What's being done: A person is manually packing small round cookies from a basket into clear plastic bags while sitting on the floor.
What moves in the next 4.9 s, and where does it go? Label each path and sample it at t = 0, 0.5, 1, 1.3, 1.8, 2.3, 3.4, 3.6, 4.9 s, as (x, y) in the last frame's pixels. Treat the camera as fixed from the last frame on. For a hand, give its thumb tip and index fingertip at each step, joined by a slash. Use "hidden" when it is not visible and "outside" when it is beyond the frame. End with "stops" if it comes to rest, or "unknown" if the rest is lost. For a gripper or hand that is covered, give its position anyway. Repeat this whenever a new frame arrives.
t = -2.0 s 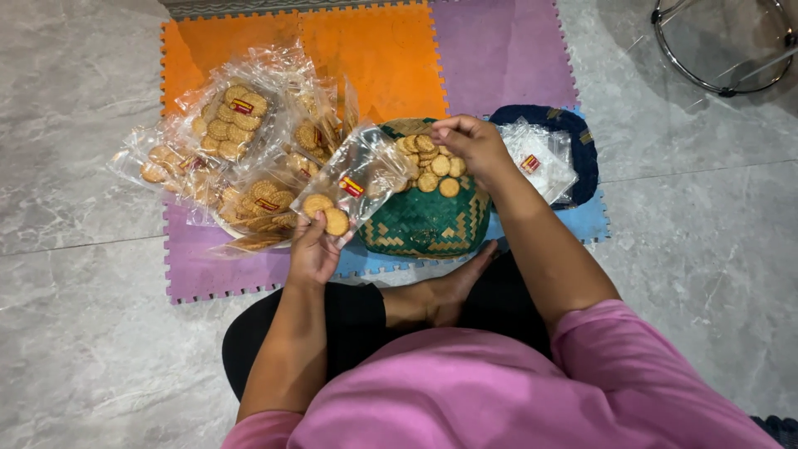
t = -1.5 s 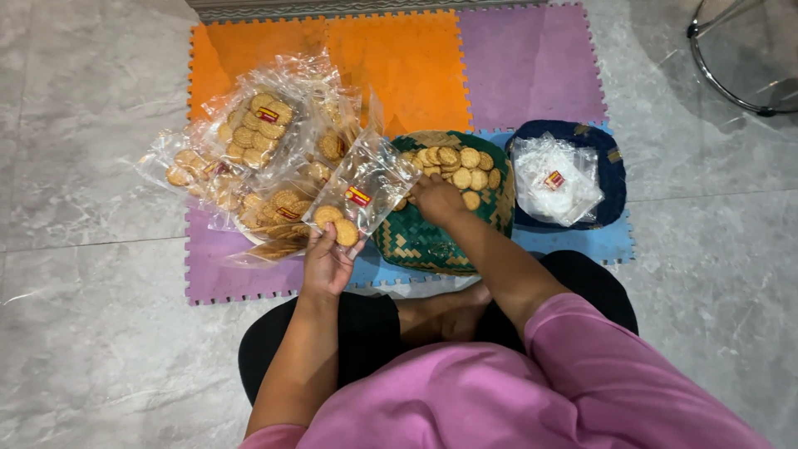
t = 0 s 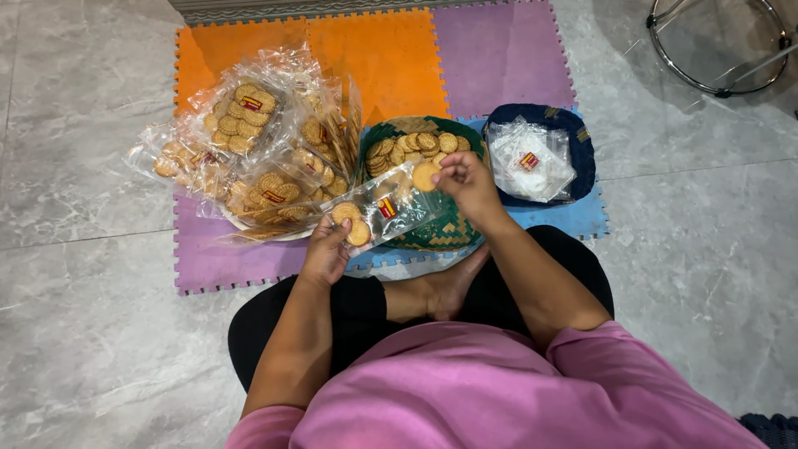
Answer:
clear plastic cookie bag with red label: (385, 206) (375, 200) (378, 207) (379, 205) (389, 219) (384, 222) (375, 213) (365, 208) (363, 207)
small round cookie: (426, 176) (440, 163) (429, 177) (419, 191) (387, 226) (383, 224) (359, 214) (347, 210) (342, 210)
left hand: (347, 220)/(343, 211) (341, 216)/(338, 212) (342, 218)/(338, 212) (343, 218)/(340, 210) (358, 226)/(352, 220) (363, 226)/(354, 211) (359, 229)/(352, 217) (347, 224)/(343, 214) (343, 225)/(338, 213)
right hand: (433, 177)/(442, 159) (443, 164)/(444, 158) (436, 174)/(435, 158) (430, 176)/(424, 170) (423, 229)/(412, 204) (392, 235)/(393, 207) (404, 202)/(403, 201) (413, 184)/(408, 184) (434, 161)/(440, 149)

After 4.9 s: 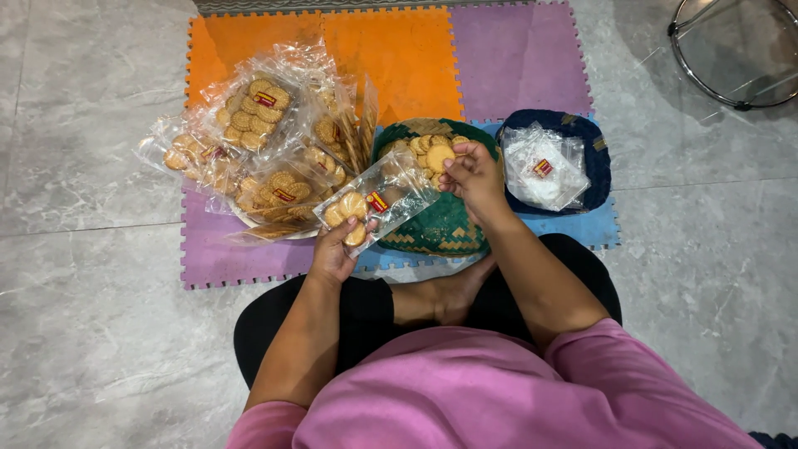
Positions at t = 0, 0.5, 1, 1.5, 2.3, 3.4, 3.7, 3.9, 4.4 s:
clear plastic cookie bag with red label: (374, 203) (378, 208) (383, 212) (389, 220) (388, 222) (371, 211) (367, 207) (365, 207) (372, 210)
small round cookie: (353, 206) (358, 209) (363, 211) (373, 214) (373, 215) (352, 210) (346, 206) (346, 206) (353, 208)
small round cookie: (440, 158) (439, 175) (413, 208) (399, 222) (384, 233) (363, 227) (359, 222) (359, 223) (365, 225)
left hand: (354, 221)/(349, 209) (356, 224)/(354, 213) (363, 224)/(360, 212) (372, 228)/(364, 215) (370, 230)/(365, 216) (351, 224)/(347, 212) stops
right hand: (449, 160)/(456, 147) (445, 173)/(444, 156) (422, 204)/(417, 189) (414, 226)/(401, 202) (410, 233)/(397, 214) (442, 181)/(434, 171) (448, 192)/(454, 173) (445, 206)/(447, 191) (447, 176)/(452, 157)

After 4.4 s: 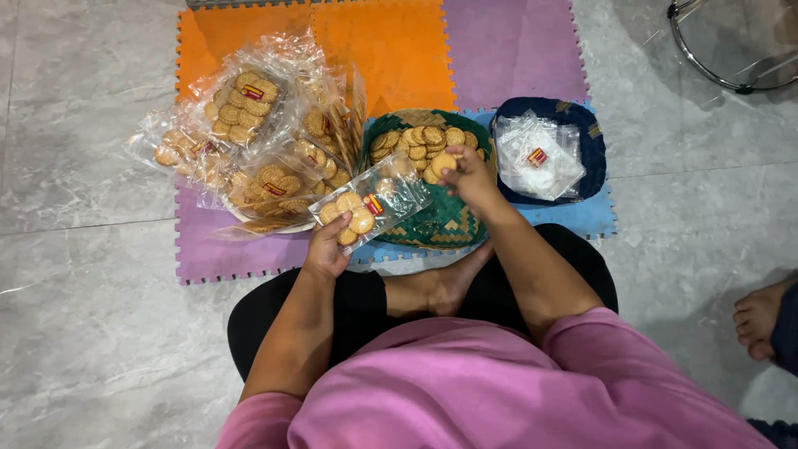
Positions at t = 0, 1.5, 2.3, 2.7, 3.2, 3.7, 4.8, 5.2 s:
clear plastic cookie bag with red label: (369, 205) (369, 208) (380, 213) (382, 214) (384, 217) (404, 246) (363, 205) (366, 207)
small round cookie: (362, 221) (363, 222) (376, 228) (377, 230) (382, 230) (405, 265) (380, 223) (381, 225)
small round cookie: (444, 166) (405, 183) (389, 202) (385, 202) (390, 204) (396, 239) (354, 206) (357, 208)
left hand: (346, 217)/(344, 208) (351, 219)/(345, 207) (367, 223)/(361, 210) (369, 225)/(362, 211) (373, 229)/(367, 213) (397, 254)/(400, 240) (357, 221)/(356, 205) (364, 224)/(359, 205)
right hand: (444, 169)/(449, 150) (416, 181)/(416, 168) (399, 209)/(404, 193) (403, 206)/(401, 193) (404, 208)/(402, 192) (414, 232)/(406, 226) (399, 214)/(396, 204) (404, 216)/(404, 212)

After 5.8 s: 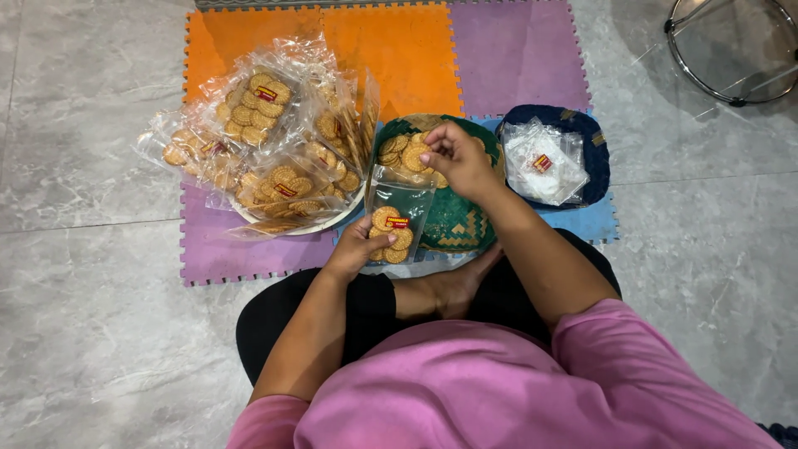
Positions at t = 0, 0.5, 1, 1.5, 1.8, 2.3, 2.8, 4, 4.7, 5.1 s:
clear plastic cookie bag with red label: (397, 218) (396, 221) (396, 220) (399, 224) (399, 222) (397, 224) (394, 218) (377, 209) (379, 211) (382, 217)
small round cookie: (416, 157) (407, 180) (409, 215) (410, 221) (408, 220) (407, 225) (403, 220) (388, 211) (390, 214) (391, 220)
left hand: (394, 241)/(389, 218) (393, 238)/(389, 218) (394, 238)/(390, 219) (402, 249)/(396, 213) (402, 247)/(397, 212) (401, 240)/(396, 213) (396, 230)/(394, 208) (382, 222)/(377, 199) (380, 227)/(376, 208) (385, 233)/(380, 211)
right hand: (420, 159)/(427, 140) (413, 180)/(410, 174) (416, 216)/(409, 200) (411, 208)/(410, 204) (411, 202)/(396, 204) (409, 204)/(400, 209) (406, 191)/(397, 194) (436, 161)/(433, 142) (453, 182)/(455, 163) (442, 182)/(444, 163)

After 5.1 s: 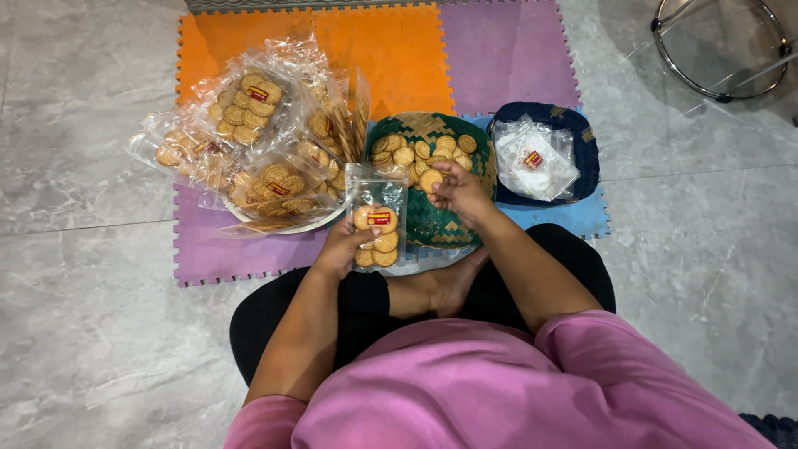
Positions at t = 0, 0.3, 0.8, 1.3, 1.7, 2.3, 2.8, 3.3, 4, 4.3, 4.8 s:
clear plastic cookie bag with red label: (377, 217) (389, 224) (391, 228) (394, 232) (392, 234) (380, 225) (382, 227) (382, 228) (390, 234) stops
small round cookie: (431, 181) (425, 155) (402, 187) (400, 214) (388, 217) (370, 209) (372, 210) (372, 212) (382, 218) (387, 224) (388, 224)
small round cookie: hidden (437, 197) (437, 197) (437, 197) (437, 197) (437, 197) (438, 187) (439, 177) (419, 166) (412, 180) (407, 206)
left hand: (380, 233)/(375, 211) (391, 244)/(388, 214) (393, 248)/(391, 217) (397, 249)/(395, 225) (395, 250)/(392, 227) (369, 216)/(375, 216) (370, 216)/(377, 219) (372, 217)/(378, 221) (383, 223)/(386, 228) (391, 231)/(392, 233) (386, 232)/(390, 225)
right hand: (435, 183)/(437, 164) (431, 153)/(433, 136) (405, 185)/(402, 176) (405, 215)/(399, 203) (394, 217)/(389, 205) (390, 162)/(393, 156) (445, 203)/(436, 195) (443, 178)/(441, 163) (423, 169)/(425, 148) (416, 182)/(407, 164) (412, 201)/(407, 194)

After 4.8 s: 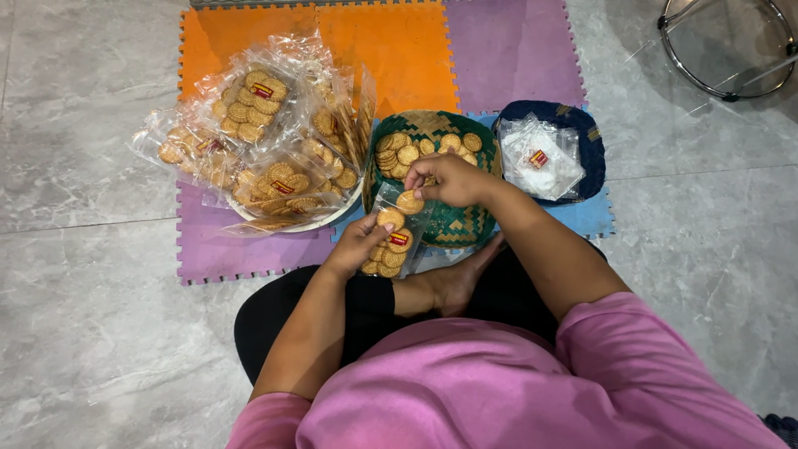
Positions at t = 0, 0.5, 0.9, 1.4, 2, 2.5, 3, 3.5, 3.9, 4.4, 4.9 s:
clear plastic cookie bag with red label: (395, 234) (394, 233) (394, 229) (397, 232) (404, 243) (414, 243) (416, 234) (416, 227) (421, 228) (423, 226) (417, 230)
small round cookie: (410, 202) (410, 220) (406, 219) (410, 225) (419, 233) (429, 235) hidden hidden hidden hidden hidden
left hand: (389, 228)/(392, 221) (386, 224)/(390, 214) (393, 229)/(389, 208) (406, 233)/(398, 205) (414, 234)/(410, 221) (419, 218)/(420, 207) (414, 202)/(414, 197) (393, 191)/(396, 193) (411, 195)/(408, 195) (396, 185)/(393, 193) (402, 194)/(398, 193)
right hand: (415, 197)/(410, 190) (403, 215)/(403, 205) (405, 215)/(405, 207) (413, 218)/(406, 210) (420, 223)/(419, 211) (426, 221)/(433, 212) (415, 200)/(420, 194) (417, 189)/(418, 187) (413, 195)/(418, 192) (427, 180)/(429, 183) (406, 199)/(415, 197)

